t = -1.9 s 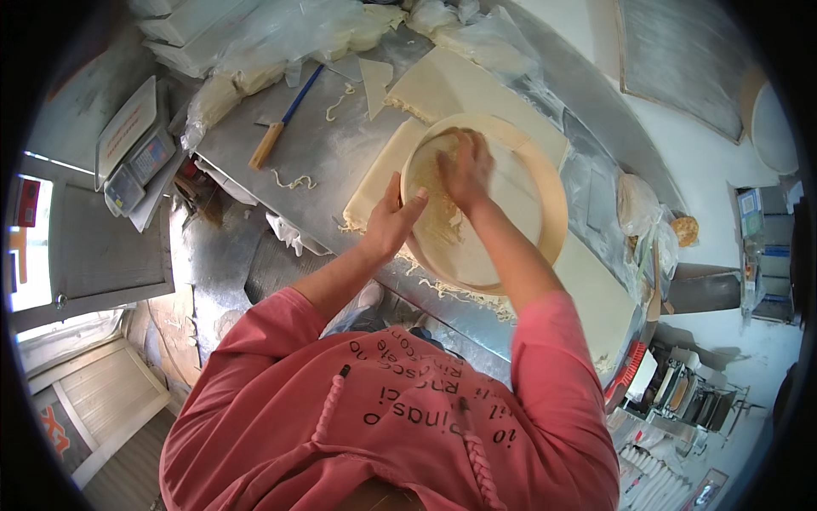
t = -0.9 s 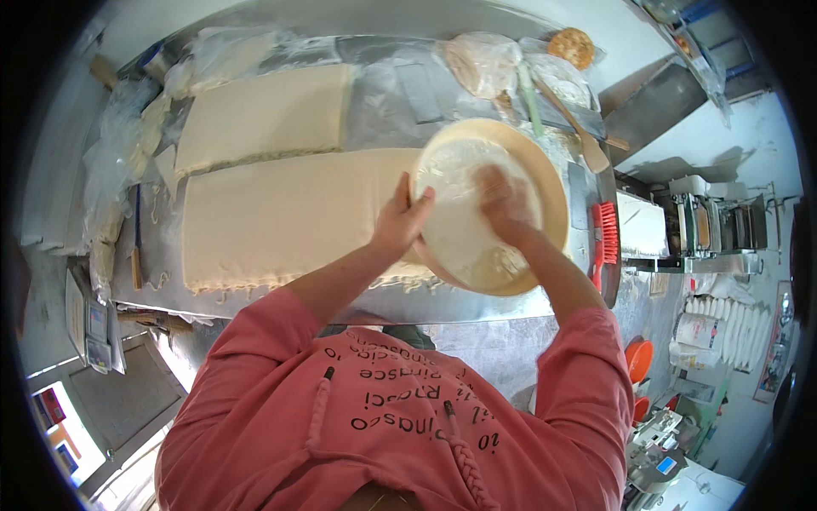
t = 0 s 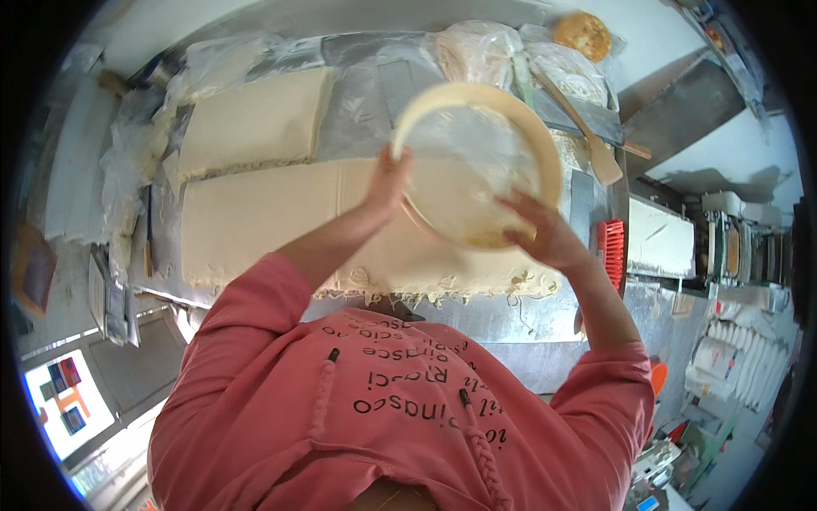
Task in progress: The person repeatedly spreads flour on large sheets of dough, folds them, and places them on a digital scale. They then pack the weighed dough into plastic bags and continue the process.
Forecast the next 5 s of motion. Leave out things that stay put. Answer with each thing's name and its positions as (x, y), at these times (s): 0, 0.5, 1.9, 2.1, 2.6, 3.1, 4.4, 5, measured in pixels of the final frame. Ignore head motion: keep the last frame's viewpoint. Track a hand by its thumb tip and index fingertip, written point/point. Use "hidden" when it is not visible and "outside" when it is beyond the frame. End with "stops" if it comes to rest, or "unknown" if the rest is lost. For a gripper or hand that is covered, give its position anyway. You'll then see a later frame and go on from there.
round wooden flour sieve: (475, 166) (392, 75) stops
large dough sheet: (253, 123) (253, 123) (260, 127) (255, 96) (293, 222) (287, 219) (288, 211) (293, 208)
left hand: (409, 151)/(404, 152) (348, 97)/(347, 106) (245, 157)/(264, 165) (184, 157)/(194, 146) (202, 261)/(210, 260) (193, 271)/(199, 268) (198, 269)/(201, 268) (199, 275)/(200, 278)
right hand: (510, 235)/(502, 200) (405, 219)/(412, 182) (290, 96)/(299, 93) (241, 44)/(256, 39) (379, 251)/(381, 257) (355, 228)/(361, 218) (199, 263)/(200, 259) (201, 249)/(206, 250)

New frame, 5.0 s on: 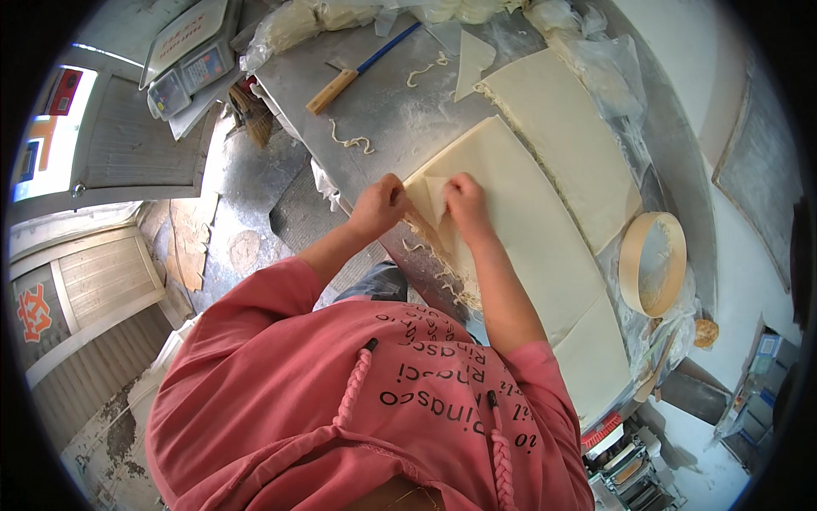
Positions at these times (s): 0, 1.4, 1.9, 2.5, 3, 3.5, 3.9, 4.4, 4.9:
large dough sheet: (517, 233) (544, 306) (524, 251) stops
light green plastic brush: hidden (664, 335) (664, 335) (664, 335) (664, 335) (664, 339) (681, 326) (671, 282) (674, 339)
handful of flour and dough scraps: hidden hidden hidden (628, 354) (629, 360) (631, 366) (657, 333) (643, 250) (640, 257)
left hand: (402, 195)/(397, 196) (444, 178)/(459, 148) (615, 255)/(603, 243) (626, 339)/(640, 321) (641, 354)/(640, 349) (644, 355)/(643, 359) (672, 318)/(671, 320) (626, 230)/(622, 209) (625, 260)/(622, 257)
right hand: (447, 187)/(447, 192) (579, 424)/(583, 423) (619, 345)/(624, 347) (633, 369)/(636, 378) (641, 356)/(638, 357) (635, 380)/(640, 368) (669, 350)/(670, 333) (665, 307)/(671, 304) (667, 319)/(661, 312)

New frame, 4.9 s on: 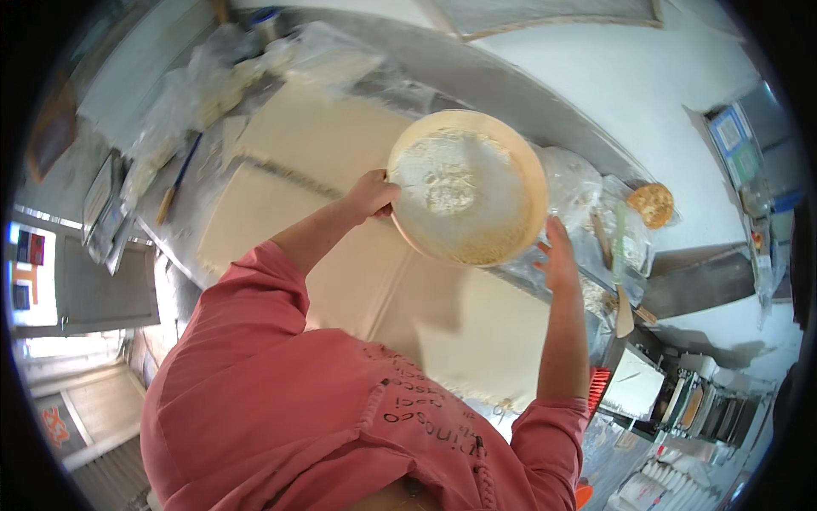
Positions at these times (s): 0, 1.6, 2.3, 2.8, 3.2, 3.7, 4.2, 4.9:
round wooden flour sieve: (466, 188) (530, 321) (485, 166) stops
left hand: (402, 192)/(407, 192) (389, 290)/(390, 254) (253, 264)/(235, 239) (250, 251)/(232, 225) (324, 242)/(315, 208) (436, 358)/(454, 324) (257, 272)/(245, 244) (297, 190)/(301, 171)
right hand: (550, 221)/(553, 221) (555, 373)/(553, 359) (256, 273)/(241, 245) (321, 249)/(323, 219) (457, 309)/(483, 290) (510, 318)/(532, 301) (453, 247)/(466, 223) (420, 189)/(430, 190)

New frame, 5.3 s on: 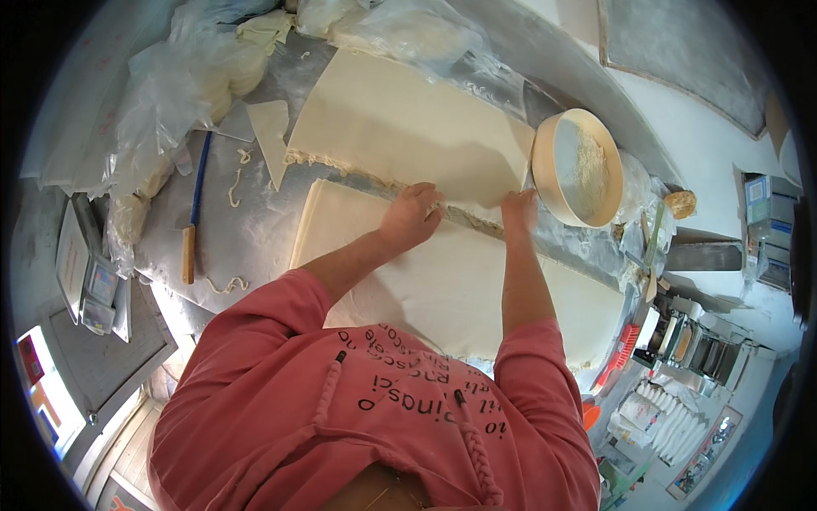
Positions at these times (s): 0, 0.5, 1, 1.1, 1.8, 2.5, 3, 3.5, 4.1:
large dough sheet: (412, 134) (414, 133) (427, 116) (441, 110) (414, 270) (410, 267) (405, 265) (412, 264) (432, 256)
left hand: (440, 210)/(442, 196) (444, 206)/(444, 198) (374, 145)/(405, 155) (318, 117)/(333, 113) (314, 285)/(315, 277) (297, 304)/(300, 295) (300, 307)/(303, 306) (307, 298)/(310, 298) (332, 286)/(307, 258)
right hand: (517, 195)/(524, 195) (515, 190)/(522, 192) (557, 125)/(555, 125) (597, 149)/(596, 141) (521, 318)/(522, 320) (532, 280)/(526, 290) (471, 266)/(477, 256) (317, 294)/(319, 290) (353, 256)/(345, 232)

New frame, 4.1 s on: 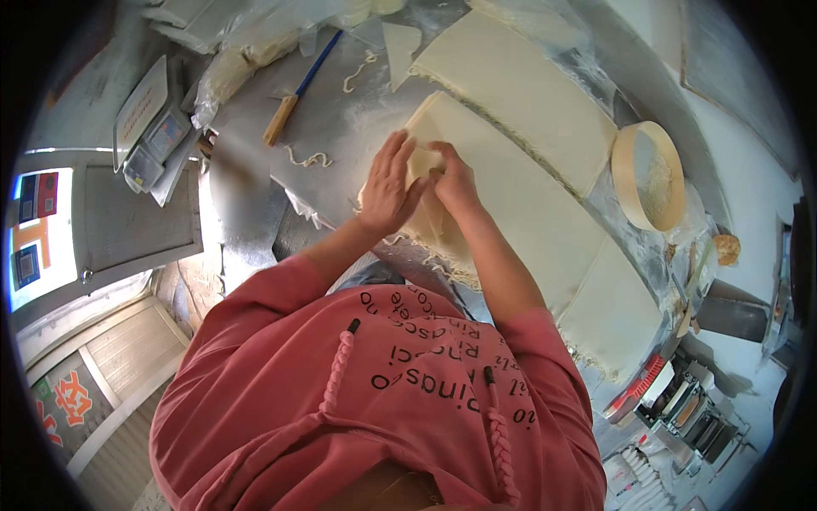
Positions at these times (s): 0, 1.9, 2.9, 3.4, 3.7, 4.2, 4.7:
round wooden flour sieve: (648, 176) (646, 175) (618, 322) (634, 361) (658, 239) (654, 187) (654, 187)
large dough sheet: (511, 202) (538, 254) stops
left hand: (422, 180)/(410, 145) (450, 188)/(432, 154) (590, 233)/(592, 219) (631, 338)/(633, 303) (558, 269)/(570, 232) (589, 258)/(601, 230) (503, 142)/(498, 109)
right hand: (445, 169)/(445, 145) (645, 212)/(639, 208) (616, 362)/(609, 354) (628, 398)/(624, 393) (662, 286)/(654, 278) (602, 277)/(624, 263) (603, 206)/(605, 203)

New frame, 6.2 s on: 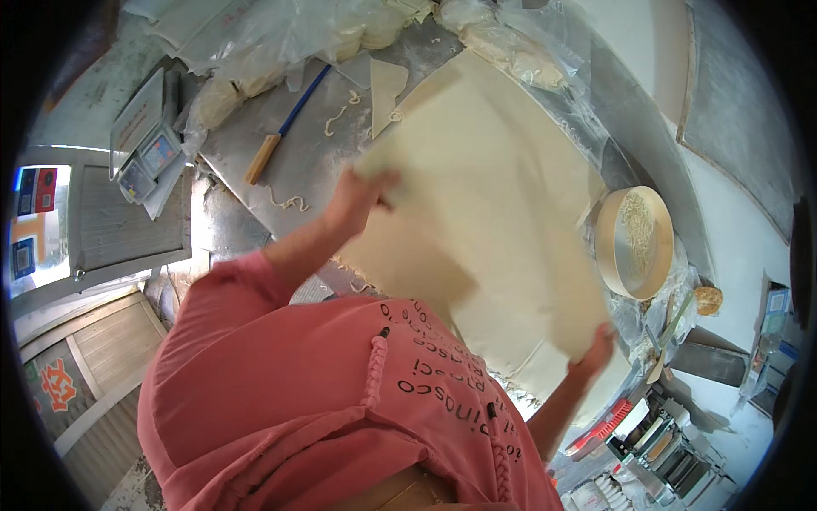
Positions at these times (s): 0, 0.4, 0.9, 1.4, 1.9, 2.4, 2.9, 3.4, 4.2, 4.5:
large dough sheet: (492, 249) (460, 256) (449, 265) (442, 268) (441, 268) (467, 282) (535, 345) (513, 307) (512, 366) (512, 366)
left hand: (395, 171)/(397, 169) (362, 242)/(364, 240) (357, 249)/(362, 246) (362, 246)/(363, 251) (362, 246)/(362, 249) (385, 238)/(376, 208) (413, 213)/(420, 176) (439, 235)/(446, 206) (458, 268)/(458, 234) (418, 274)/(414, 245)
right hand: (605, 322)/(597, 316) (542, 334)/(540, 339) (421, 267)/(421, 261) (371, 249)/(374, 242) (373, 240)/(379, 240) (423, 220)/(425, 213) (601, 406)/(609, 402) (601, 408)/(608, 407) (546, 311)/(561, 292) (625, 275)/(640, 280)

